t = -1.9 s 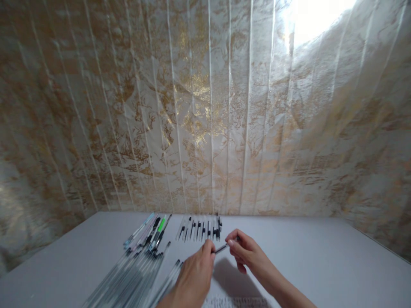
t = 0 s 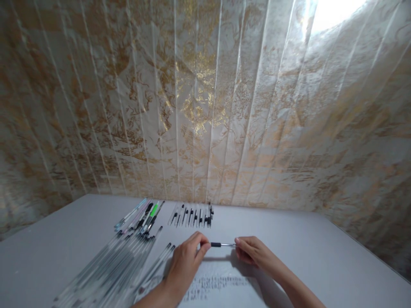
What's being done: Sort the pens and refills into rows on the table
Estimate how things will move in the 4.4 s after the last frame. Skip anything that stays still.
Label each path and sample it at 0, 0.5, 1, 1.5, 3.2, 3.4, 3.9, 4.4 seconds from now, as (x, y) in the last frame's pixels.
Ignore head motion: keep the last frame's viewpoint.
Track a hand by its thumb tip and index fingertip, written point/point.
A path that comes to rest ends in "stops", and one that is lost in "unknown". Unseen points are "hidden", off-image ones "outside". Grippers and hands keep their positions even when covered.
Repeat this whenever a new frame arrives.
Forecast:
clear pen with black grip: (223, 245) (236, 231) (227, 219) (215, 217) stops
thin black pen refill: hidden (217, 241) (222, 234) (221, 233) (220, 216) (217, 218) stops
left hand: (208, 243)/(208, 250) (206, 245)/(205, 254) (206, 242)/(202, 252) (206, 240)/(203, 250) (210, 241)/(205, 252) (210, 240)/(204, 253) (198, 223)/(200, 241) (194, 228)/(196, 228)
right hand: (234, 237)/(239, 256) (249, 221)/(247, 225) (225, 208)/(226, 215) (216, 235)/(216, 213) (224, 215)/(220, 215) (225, 221)/(217, 215) (197, 232)/(203, 231) (196, 244)/(195, 240)

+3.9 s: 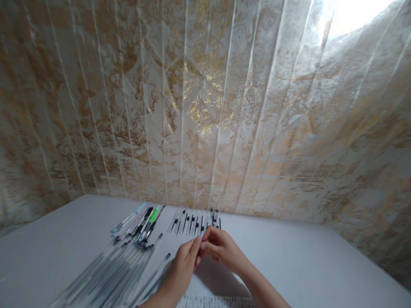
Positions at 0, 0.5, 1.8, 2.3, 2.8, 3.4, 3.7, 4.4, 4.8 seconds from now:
clear pen with black grip: (156, 221) (156, 221) (156, 221) (156, 221) (156, 221) (158, 216) (160, 211) (221, 256) (226, 249)
left hand: (200, 233)/(202, 252) (196, 238)/(197, 237) (205, 245)/(205, 244) (206, 245)/(205, 243) unknown
right hand: (199, 243)/(205, 242) (198, 257)/(197, 253) (225, 231)/(222, 219) (225, 225)/(222, 218) (227, 224)/(223, 218) (242, 237)/(239, 233) (245, 241)/(243, 238) (236, 241)/(232, 247) (241, 237)/(239, 249)

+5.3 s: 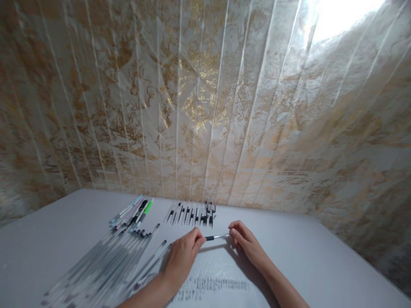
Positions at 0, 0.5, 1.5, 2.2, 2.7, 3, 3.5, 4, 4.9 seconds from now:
clear pen with black grip: (217, 237) (217, 236) (221, 235) (242, 229) (216, 216) stops
thin black pen refill: hidden hidden hidden (219, 239) (228, 246) (228, 246) (208, 218) (231, 214) (219, 218)
left hand: (203, 239)/(202, 247) (203, 235)/(201, 244) (205, 238)/(203, 247) (205, 245)/(203, 250) (209, 251)/(206, 255) (209, 250)/(206, 255) (197, 224)/(196, 231) (208, 235)/(205, 242) (206, 230)/(204, 241)
right hand: (232, 228)/(231, 239) (230, 230)/(231, 244) (232, 232)/(231, 236) (239, 216)/(241, 224) (222, 217)/(216, 213) (217, 217)/(215, 208) (219, 218)/(215, 208) (229, 209)/(231, 219) (221, 214)/(216, 210)

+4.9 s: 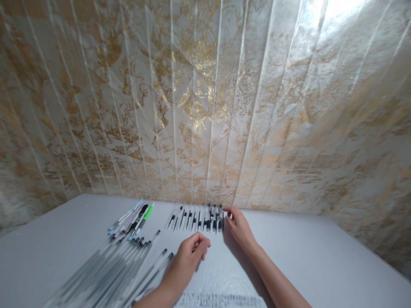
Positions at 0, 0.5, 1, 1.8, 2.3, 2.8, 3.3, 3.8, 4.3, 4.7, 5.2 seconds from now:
left hand: (209, 238)/(207, 249) (194, 226)/(197, 240) (193, 234)/(192, 229) (205, 238)/(203, 235) (205, 240)/(204, 236) (206, 240)/(204, 237) (206, 241)/(204, 236) (206, 241)/(204, 237) (206, 241)/(204, 237) (208, 247)/(207, 239) (156, 224)/(162, 222)
right hand: (225, 218)/(220, 213) (194, 238)/(200, 238) (192, 260)/(188, 266) (234, 213)/(230, 210) (229, 218)/(226, 215) (231, 220)/(225, 213) (229, 222)/(223, 213) (222, 219)/(222, 212) (222, 220)/(221, 212) (227, 214)/(226, 210) (253, 233)/(249, 230)

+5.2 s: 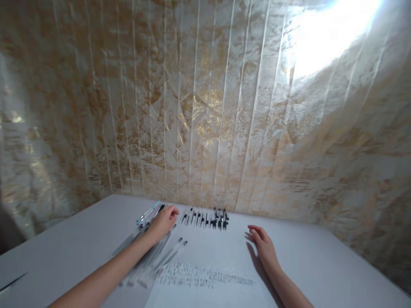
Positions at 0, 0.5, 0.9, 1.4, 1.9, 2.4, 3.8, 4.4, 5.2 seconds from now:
black retractable pen: (161, 210) (180, 219) (198, 228) (226, 242) (229, 255) (231, 259) (235, 261) (256, 242) (250, 254)
black retractable pen refill: hidden hidden hidden hidden hidden hidden hidden (230, 252) (243, 265)
black pen grip section: hidden hidden hidden hidden hidden hidden hidden (216, 258) (219, 268)
right hand: (252, 229)/(249, 228) (257, 239)/(254, 238) (254, 241)/(251, 240) (248, 241)/(242, 239) (237, 247)/(235, 258) (236, 252)/(244, 269) (239, 250)/(241, 261) (259, 236)/(259, 235) (247, 239)/(247, 245)

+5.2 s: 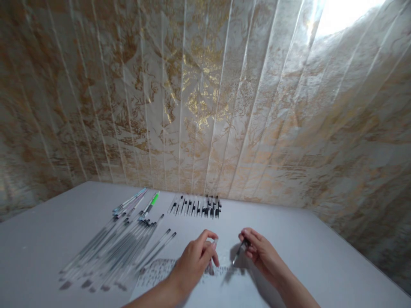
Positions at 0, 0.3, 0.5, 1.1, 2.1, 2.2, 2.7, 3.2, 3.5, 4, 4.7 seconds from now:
black retractable pen: (244, 246) (230, 279) (233, 266) (229, 209) (227, 203) stops
black retractable pen refill: (236, 258) (226, 290) (231, 282) (233, 221) hidden hidden hidden hidden hidden hidden hidden
black pen grip section: (211, 264) (215, 272) (224, 249) (222, 213) (221, 206) (221, 206) (221, 206) (223, 208) stops
left hand: (217, 244)/(219, 243) (226, 253)/(222, 247) (222, 250)/(218, 241) (217, 253)/(219, 250) (217, 257)/(221, 251) (217, 257)/(222, 252) (216, 258)/(222, 254) (216, 259)/(222, 255) (217, 257)/(221, 256) (217, 258)/(222, 256) (219, 261)/(224, 260)
right hand: (241, 230)/(240, 235) (219, 252)/(217, 257) (225, 242)/(225, 247) (226, 213)/(228, 205) (225, 210)/(226, 207) (226, 211)/(227, 210) (228, 209)/(229, 206) (225, 210)/(226, 203) (229, 223)/(226, 205) (225, 209)/(227, 204) (233, 203)/(231, 203)

